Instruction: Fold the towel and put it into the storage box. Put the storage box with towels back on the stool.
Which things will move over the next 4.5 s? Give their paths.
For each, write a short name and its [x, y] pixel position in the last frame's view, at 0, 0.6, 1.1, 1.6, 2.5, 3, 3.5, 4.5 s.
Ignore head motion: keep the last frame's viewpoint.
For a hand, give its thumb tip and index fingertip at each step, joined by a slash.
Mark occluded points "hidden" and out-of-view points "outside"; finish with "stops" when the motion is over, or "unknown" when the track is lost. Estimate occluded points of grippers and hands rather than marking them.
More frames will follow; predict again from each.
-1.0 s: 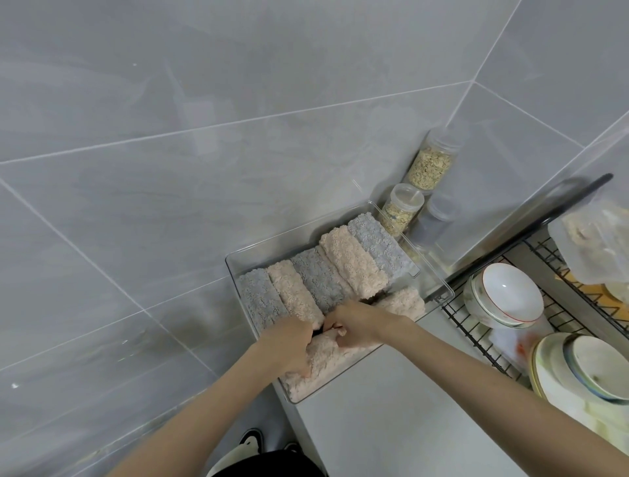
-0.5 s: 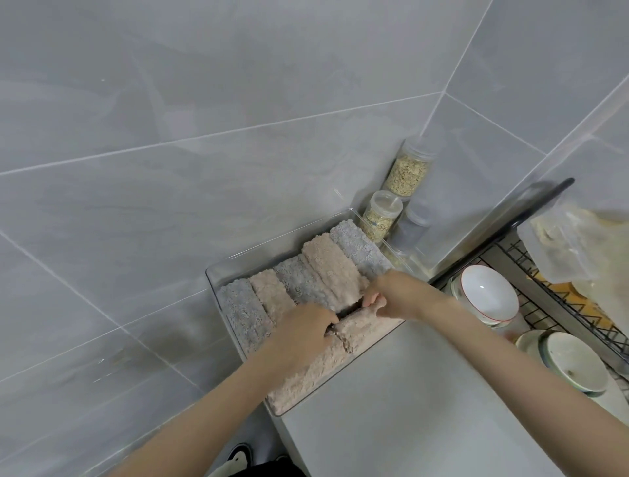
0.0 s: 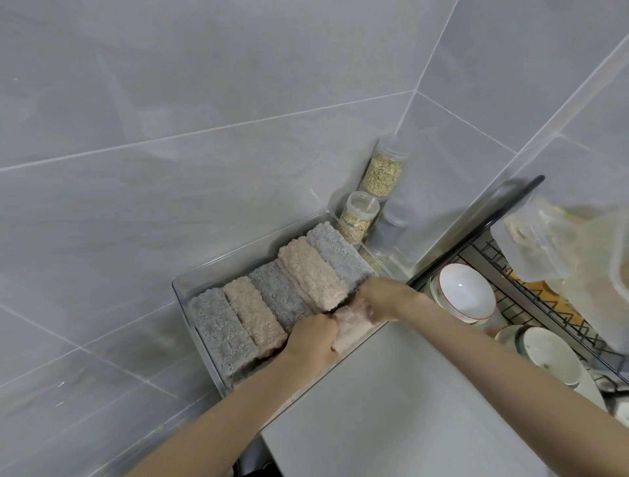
clear plastic storage box: [285, 315] [285, 315] [285, 315] [285, 315] [288, 318] [289, 342] [280, 398] outside
left hand: [334, 340]/[331, 324] [337, 346]/[341, 318] [309, 288]/[309, 265] [321, 290]/[310, 257] [210, 328]/[180, 293] [190, 331]/[171, 292] [192, 312]/[191, 269] outside
right hand: [375, 314]/[351, 307] [373, 314]/[357, 312] [349, 257]/[336, 244] [338, 271]/[323, 243] [354, 247]/[358, 241] [362, 260]/[364, 270] [381, 323]/[397, 358] unknown

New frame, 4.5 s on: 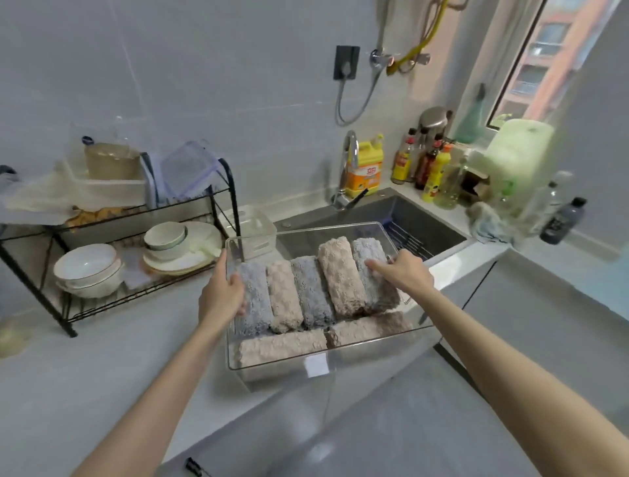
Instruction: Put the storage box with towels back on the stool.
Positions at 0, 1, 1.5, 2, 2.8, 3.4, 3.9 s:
clear plastic storage box: [322, 303] outside outside outside outside outside outside
left hand: [237, 272]/[224, 245] [575, 242]/[561, 227] [627, 235]/[611, 229] outside outside outside outside
right hand: [366, 260]/[394, 272] outside outside outside outside outside outside

